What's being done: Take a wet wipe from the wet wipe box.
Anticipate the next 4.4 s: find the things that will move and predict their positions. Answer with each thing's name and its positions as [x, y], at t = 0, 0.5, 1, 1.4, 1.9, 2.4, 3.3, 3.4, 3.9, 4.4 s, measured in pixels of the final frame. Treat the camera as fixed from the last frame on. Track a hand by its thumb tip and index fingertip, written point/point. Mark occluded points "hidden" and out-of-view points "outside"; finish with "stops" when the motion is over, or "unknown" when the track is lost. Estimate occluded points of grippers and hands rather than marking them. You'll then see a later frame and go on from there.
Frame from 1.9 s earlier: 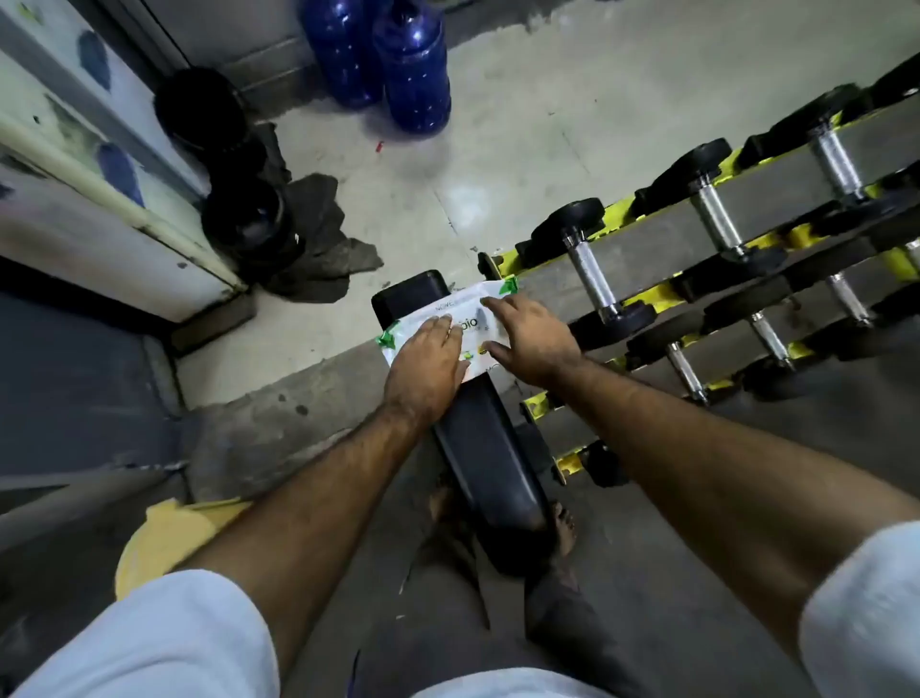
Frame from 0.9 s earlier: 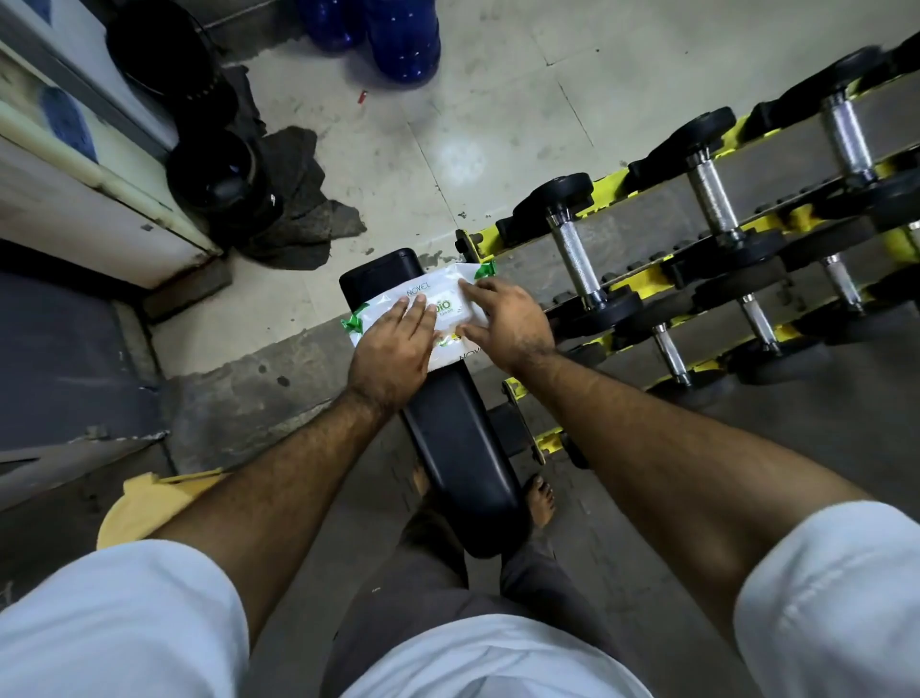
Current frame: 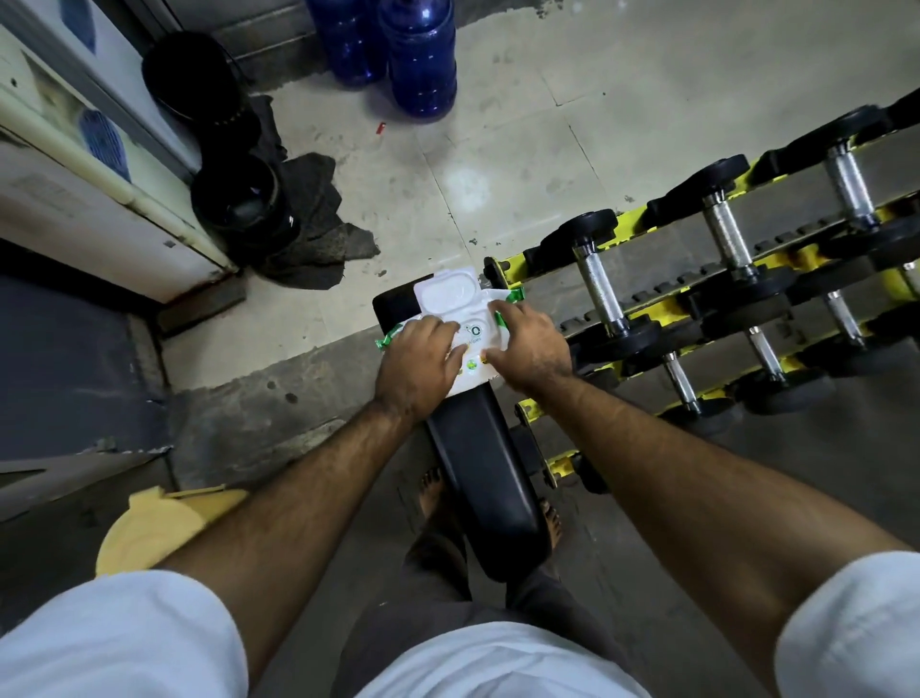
white and green wet wipe pack: [454, 340] [454, 339] [453, 341] [453, 340] [453, 338] [452, 342] [453, 358] [449, 361] [464, 350] [464, 350]
white wet wipe: hidden hidden hidden hidden hidden hidden [451, 315] [446, 311] [469, 335] [567, 362]
left hand: [458, 345]/[447, 330] [445, 355]/[446, 360] [454, 336]/[451, 337] [457, 339]/[450, 343] [467, 339]/[458, 340] [466, 341]/[464, 347] [438, 293]/[434, 296] [431, 282]/[426, 288] [467, 290]/[457, 307] [531, 351]/[534, 361]
right hand: [483, 351]/[495, 302] [482, 354]/[496, 304] [482, 353]/[496, 304] [481, 353]/[492, 300] [481, 352]/[489, 301] [477, 352]/[486, 305] [472, 346]/[478, 313] [468, 338]/[479, 296] [507, 320]/[505, 318] [620, 359]/[600, 361]

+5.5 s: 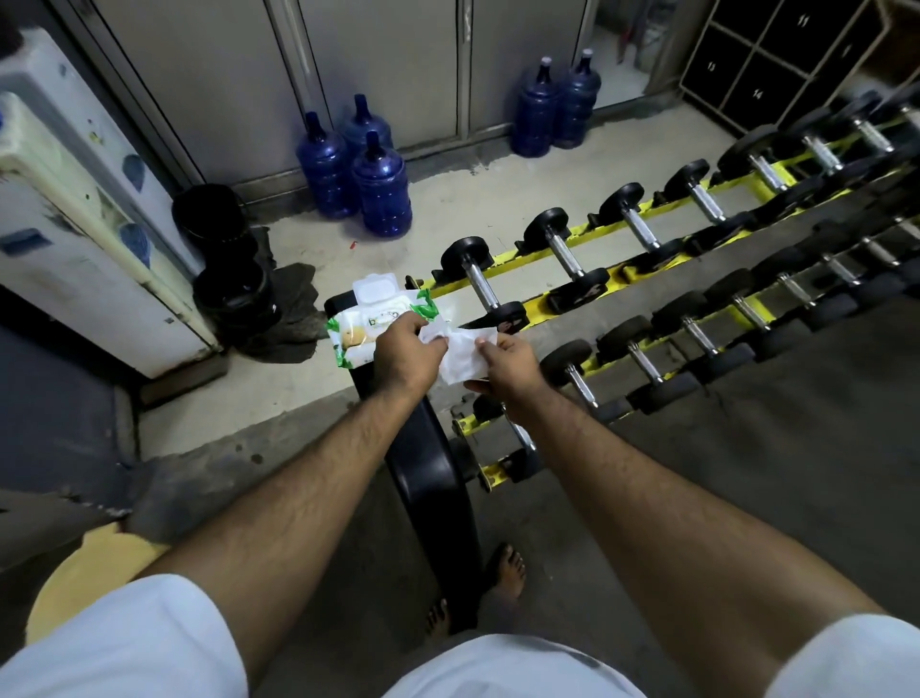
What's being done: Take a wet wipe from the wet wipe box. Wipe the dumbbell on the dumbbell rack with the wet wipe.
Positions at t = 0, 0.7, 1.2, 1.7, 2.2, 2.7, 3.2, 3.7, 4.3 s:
white wet wipe: [461, 353] [596, 333] [622, 302] [554, 262] [501, 257] [468, 280] [465, 274] [474, 292] [476, 294]
left hand: [443, 337]/[427, 329] [585, 335]/[573, 315] [605, 304]/[615, 288] [544, 274]/[535, 270] [527, 300]/[506, 304] [516, 306]/[498, 308] [516, 303]/[496, 303] stops
right hand: [479, 341]/[471, 343] [602, 340]/[587, 329] [630, 308]/[623, 297] [562, 260]/[555, 253] [515, 259]/[495, 249] [488, 286]/[469, 282] [488, 282]/[465, 273] [497, 293]/[476, 293] [498, 296]/[479, 296]

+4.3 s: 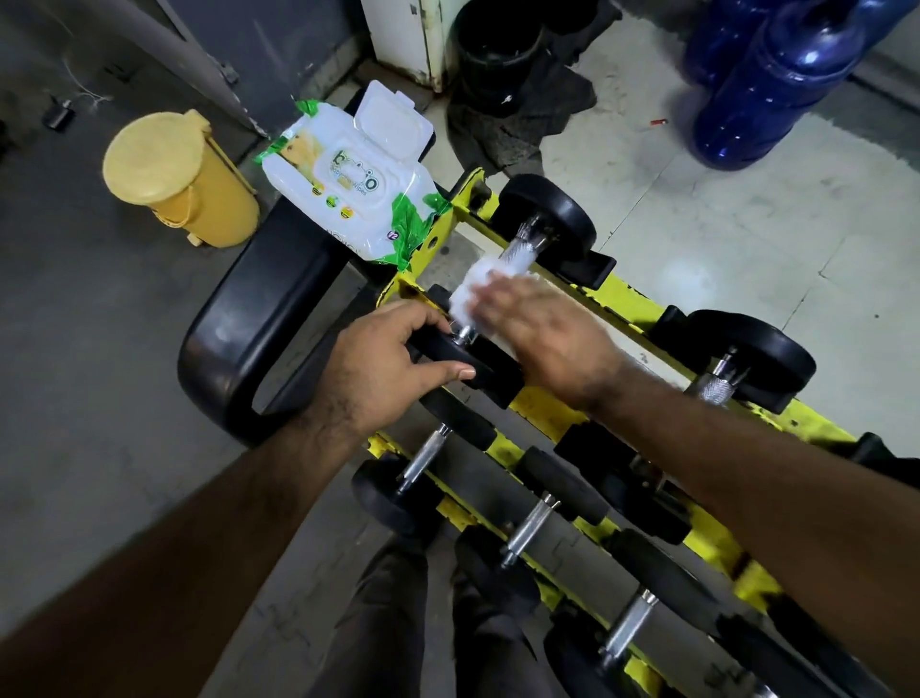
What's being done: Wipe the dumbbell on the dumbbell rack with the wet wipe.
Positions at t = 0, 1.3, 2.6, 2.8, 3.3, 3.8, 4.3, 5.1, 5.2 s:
white wet wipe: [479, 288] [511, 250] [517, 263] [494, 308] [496, 292] [507, 269] [480, 294] [525, 272] [527, 268]
left hand: [476, 373]/[451, 331] [461, 360]/[455, 331] [467, 356]/[444, 320] [467, 357]/[445, 322] [468, 363]/[446, 327] [451, 358]/[438, 327] [454, 361]/[445, 330] [430, 367]/[441, 338] [433, 368]/[438, 338]
right hand: [506, 330]/[477, 296] [518, 299]/[499, 259] [517, 310]/[506, 298] [522, 314]/[495, 305] [505, 346]/[477, 319] [515, 325]/[479, 295] [505, 304]/[475, 294] [535, 286]/[511, 267] [538, 280]/[514, 260]

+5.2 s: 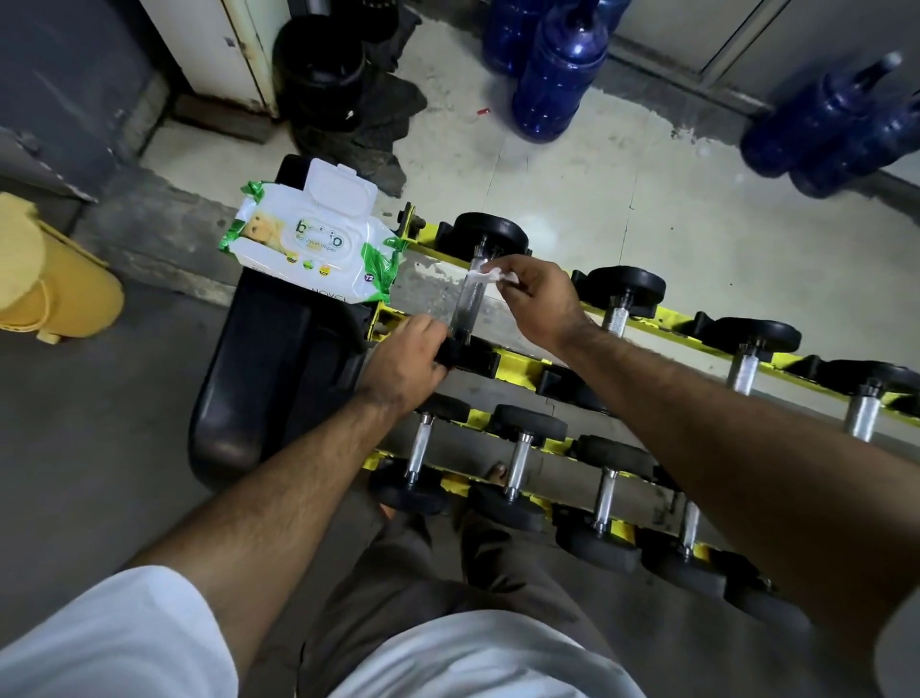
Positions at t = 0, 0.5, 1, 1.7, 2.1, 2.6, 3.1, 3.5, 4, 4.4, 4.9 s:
white wet wipe: [496, 276] [488, 272] [480, 264] [464, 280] [466, 274] [459, 303] [463, 289] [459, 318] [473, 256] [470, 264] [467, 274]
left hand: [443, 366]/[442, 344] [453, 375]/[477, 347] [461, 371]/[491, 346] [477, 353]/[457, 336] [473, 356]/[452, 339] [470, 359]/[453, 342] [468, 357]/[443, 337] [477, 355]/[447, 336] stops
right hand: [506, 282]/[485, 273] [512, 281]/[490, 264] [508, 281]/[484, 271] [492, 303]/[459, 283] [502, 293]/[470, 274] [480, 337]/[453, 329] [489, 298]/[461, 299] [479, 352]/[460, 343] [490, 295]/[459, 264] [493, 302]/[468, 277] [481, 295]/[460, 279]

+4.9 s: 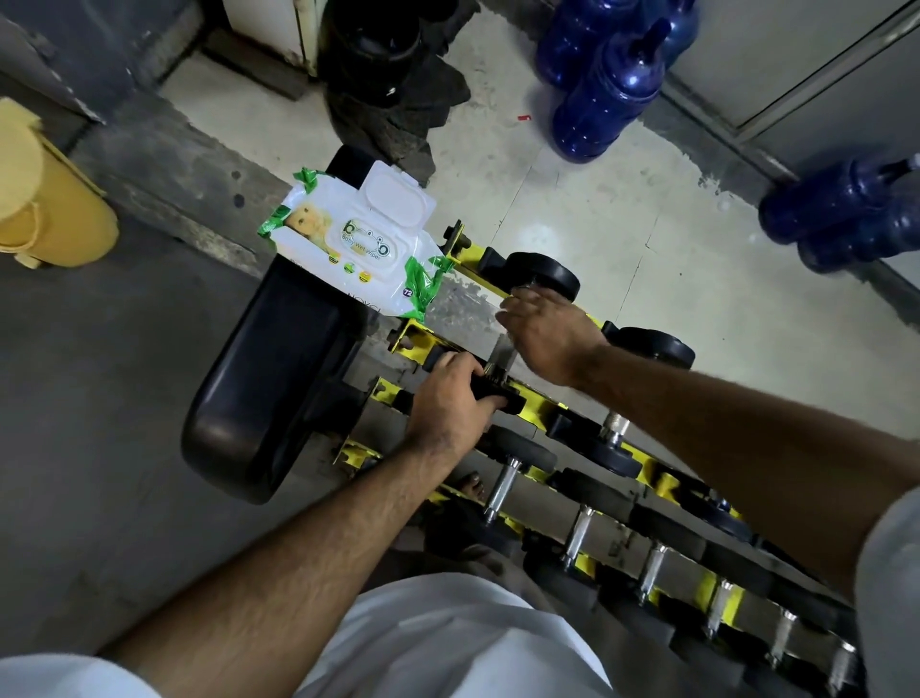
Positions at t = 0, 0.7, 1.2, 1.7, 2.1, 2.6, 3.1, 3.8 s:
white wet wipe: [507, 309] [493, 343] [508, 299] [495, 345] [559, 363] [650, 427] [670, 423] [626, 394]
left hand: [508, 398]/[484, 377] [500, 397]/[477, 373] [489, 395]/[469, 371] [492, 393]/[470, 369] [534, 407]/[518, 388] [628, 456]/[611, 426] [662, 485]/[629, 448] [647, 471]/[628, 449]
right hand: [518, 334]/[498, 311] [512, 383]/[479, 369] [529, 330]/[500, 299] [518, 377]/[490, 375] [579, 372]/[558, 360] [662, 434]/[648, 431] [689, 441]/[670, 425] [640, 420]/[620, 403]

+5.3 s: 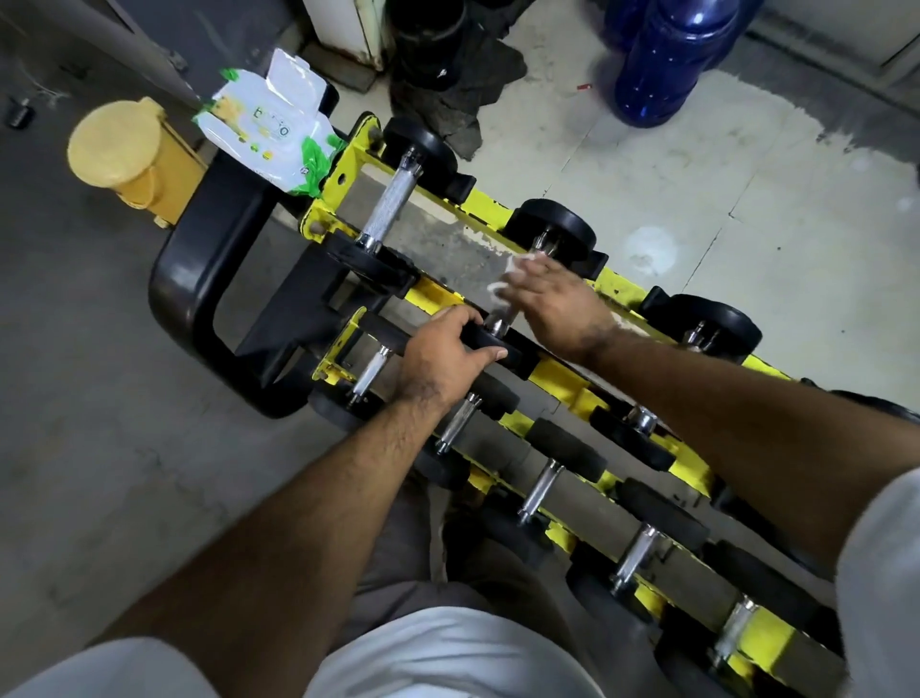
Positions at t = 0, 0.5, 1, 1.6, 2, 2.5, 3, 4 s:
white wet wipe: [507, 279] [498, 289] [505, 278] [522, 256] [513, 284] hidden hidden [504, 299]
left hand: [507, 352]/[483, 324] [506, 346]/[483, 324] [483, 337]/[477, 316] [487, 343]/[476, 320] stops
right hand: [523, 306]/[494, 286] [529, 311]/[495, 284] [531, 314]/[499, 268] [521, 285]/[521, 255] [531, 306]/[503, 287] [510, 329]/[507, 328] [536, 286]/[521, 277] [527, 306]/[500, 305]

